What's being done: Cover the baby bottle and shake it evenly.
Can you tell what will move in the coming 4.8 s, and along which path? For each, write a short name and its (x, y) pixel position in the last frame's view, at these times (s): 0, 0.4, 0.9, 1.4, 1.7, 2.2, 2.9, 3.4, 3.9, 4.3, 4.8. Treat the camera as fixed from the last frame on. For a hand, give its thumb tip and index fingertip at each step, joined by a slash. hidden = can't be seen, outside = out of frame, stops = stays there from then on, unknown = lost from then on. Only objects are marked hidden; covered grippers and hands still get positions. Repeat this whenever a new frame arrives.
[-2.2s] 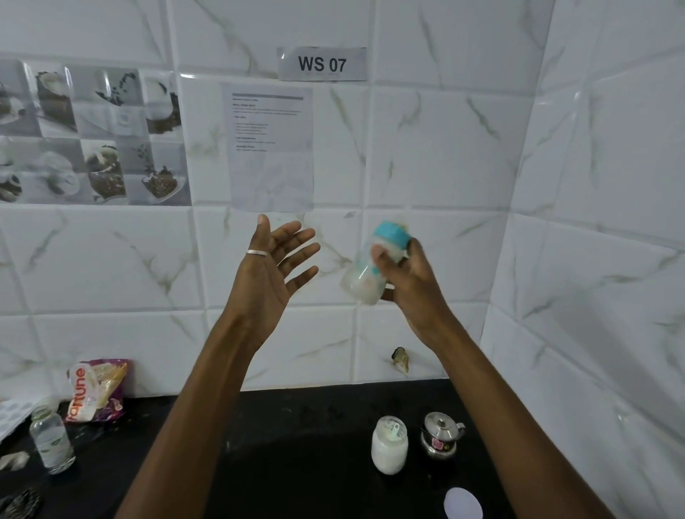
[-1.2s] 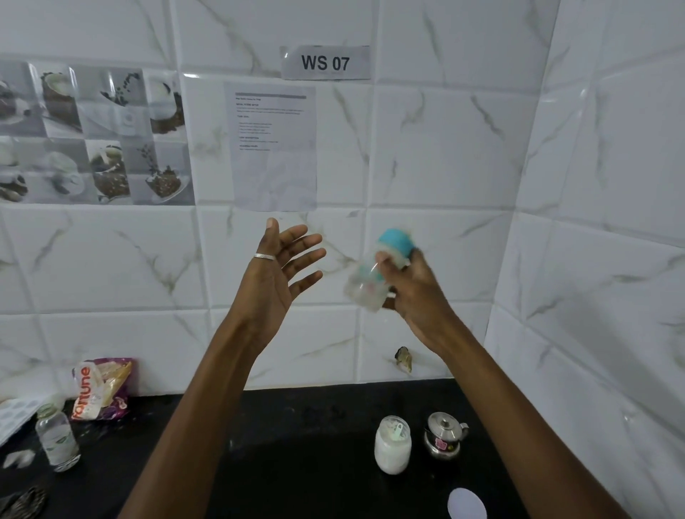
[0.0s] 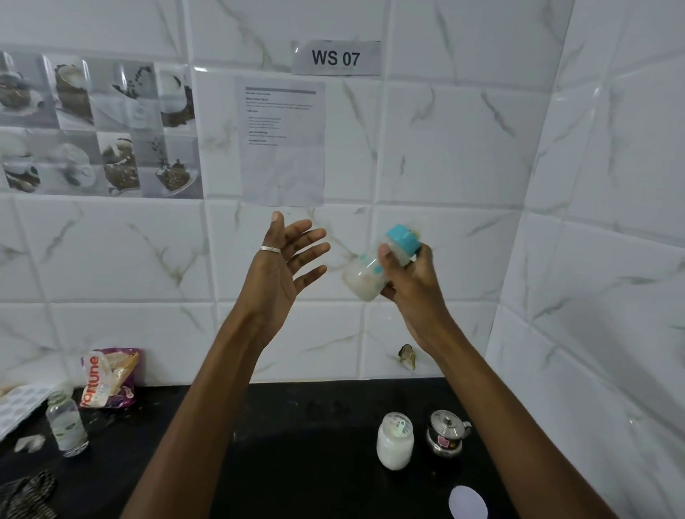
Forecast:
baby bottle with blue collar: (381, 263) (397, 259) (403, 250) (382, 265) (390, 262) (378, 270) (398, 261) (387, 269) (376, 275) (401, 262) (384, 279)
left hand: (278, 214)/(311, 226) (282, 218)/(315, 229) (280, 218)/(313, 229) (282, 221)/(315, 232) (283, 219)/(318, 230) (284, 221)/(318, 232) (289, 224)/(322, 234) (294, 225)/(326, 236) (296, 226)/(328, 236) (297, 225)/(328, 237) (282, 222)/(316, 232)
right hand: (385, 244)/(395, 237) (398, 242)/(408, 237) (404, 232)/(412, 229) (388, 245)/(395, 238) (395, 242)/(403, 236) (383, 249)/(390, 242) (401, 241)/(406, 240) (396, 246)/(399, 243) (387, 252)/(391, 247) (409, 243)/(410, 241) (387, 262)/(393, 249)

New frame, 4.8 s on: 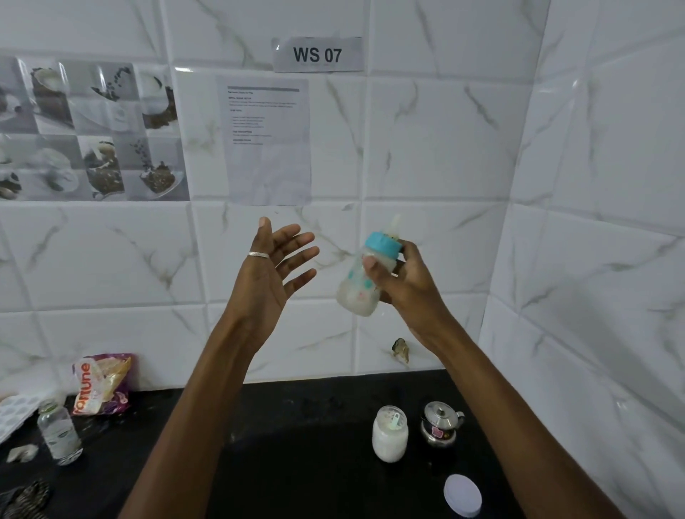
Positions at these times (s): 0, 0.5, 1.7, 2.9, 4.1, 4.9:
baby bottle with blue collar: (368, 274) (365, 282) (373, 324) (367, 516) (317, 432) (319, 441)
left hand: (264, 221)/(300, 230) (265, 224)/(301, 233) (302, 268)/(322, 274) outside/(358, 493) (316, 444)/(313, 418) (324, 461)/(298, 442)
right hand: (370, 257)/(378, 244) (369, 261)/(374, 249) (371, 308)/(382, 289) outside/(360, 489) (310, 440)/(313, 422) (321, 461)/(336, 430)

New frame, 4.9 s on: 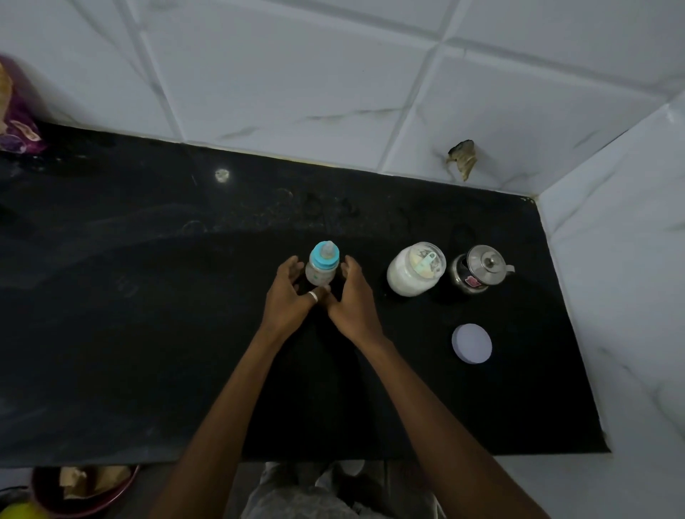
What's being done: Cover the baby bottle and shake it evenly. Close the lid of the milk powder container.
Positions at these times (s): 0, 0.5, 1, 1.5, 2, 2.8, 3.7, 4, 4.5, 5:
clear milk powder jar: (415, 270) (415, 270) (415, 270) (415, 270) (415, 270) (415, 269) (424, 268) (425, 275) (415, 270) (431, 272)
round lavender jar lid: (472, 344) (472, 344) (472, 344) (469, 343) (465, 338) (476, 295) (472, 259) (465, 266) (468, 271) (470, 266)
left hand: (326, 292)/(295, 257) (338, 327)/(309, 297) (412, 364)/(379, 331) (432, 370)/(396, 336) (425, 364)/(393, 332) (436, 305)/(400, 246) (444, 308)/(422, 279) (448, 314)/(430, 268) (440, 308)/(407, 290) (463, 307)/(442, 240)
right hand: (322, 291)/(347, 256) (368, 322)/(378, 296) (464, 353)/(474, 322) (463, 363)/(461, 320) (463, 358)/(459, 318) (462, 312)/(484, 269) (479, 285)/(446, 231) (483, 284)/(437, 244) (468, 296)/(445, 239) (477, 305)/(443, 239)

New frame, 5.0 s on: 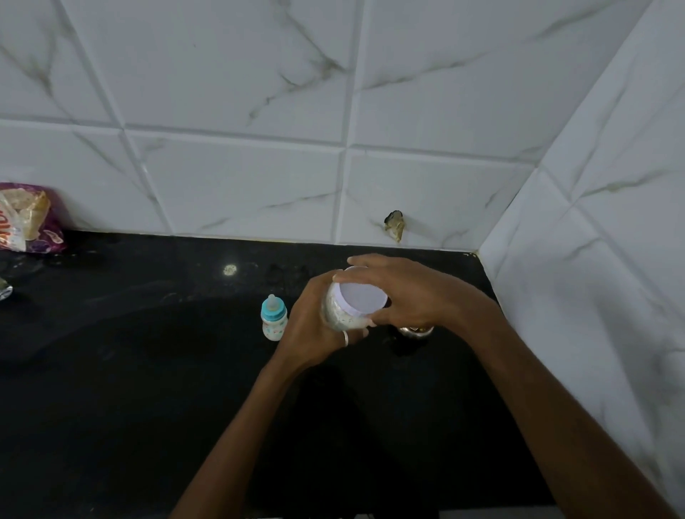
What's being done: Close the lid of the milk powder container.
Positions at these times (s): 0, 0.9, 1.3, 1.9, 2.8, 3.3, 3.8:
clear milk powder jar: (347, 308) (350, 309) (347, 309) (349, 315) (361, 298) (358, 310) (361, 319)
round lavender jar lid: (360, 293) (359, 290) (359, 294) (359, 296) (362, 270) (360, 290) (363, 303)
left hand: (367, 331)/(344, 278) (368, 332)/(340, 290) (346, 319)/(322, 320) (362, 343)/(341, 287) (345, 286)/(348, 271) (348, 307)/(343, 289) (347, 320)/(348, 298)
right hand: (369, 324)/(335, 274) (346, 292)/(363, 264) (353, 308)/(344, 266) (349, 312)/(342, 266) (361, 300)/(367, 285) (365, 321)/(370, 288) (372, 339)/(369, 300)

